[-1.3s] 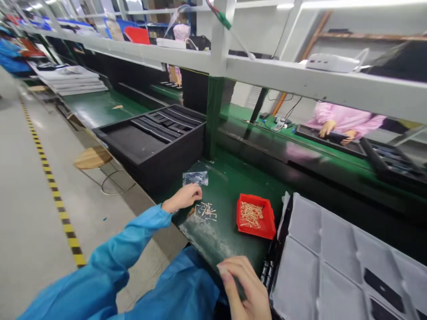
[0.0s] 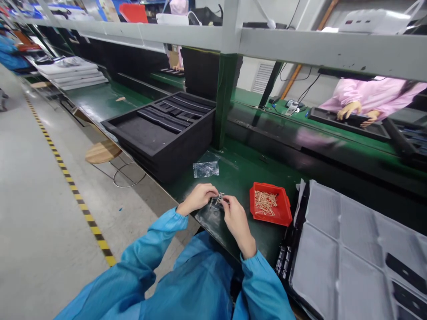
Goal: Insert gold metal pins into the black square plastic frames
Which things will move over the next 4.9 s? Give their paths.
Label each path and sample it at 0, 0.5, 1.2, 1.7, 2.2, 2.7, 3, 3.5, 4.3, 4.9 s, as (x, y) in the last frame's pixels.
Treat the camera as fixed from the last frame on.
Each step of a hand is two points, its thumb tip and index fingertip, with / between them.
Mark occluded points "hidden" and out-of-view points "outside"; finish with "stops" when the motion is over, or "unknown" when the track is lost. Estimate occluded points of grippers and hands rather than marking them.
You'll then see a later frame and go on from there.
black plastic frame: (406, 272) (406, 272) (406, 272) (406, 272) (416, 275) (387, 262) (321, 251) (296, 245) (281, 242) (279, 241)
small metal pin: hidden (222, 201) (267, 223) (268, 227) outside outside (356, 267) (328, 255) (304, 248) hidden
left hand: (214, 194)/(218, 199) (220, 193)/(225, 194) (204, 175)/(207, 179) (263, 221)/(263, 206) outside outside/(412, 280) (359, 270)/(355, 267) (325, 259)/(323, 251) (295, 232)/(293, 245) (282, 231)/(286, 244)
right hand: (220, 200)/(220, 199) (221, 201)/(221, 202) (259, 227)/(258, 223) (280, 233)/(269, 235) outside outside (367, 279)/(358, 279) (334, 262)/(333, 265) (308, 259)/(311, 255) (302, 241)/(319, 237)

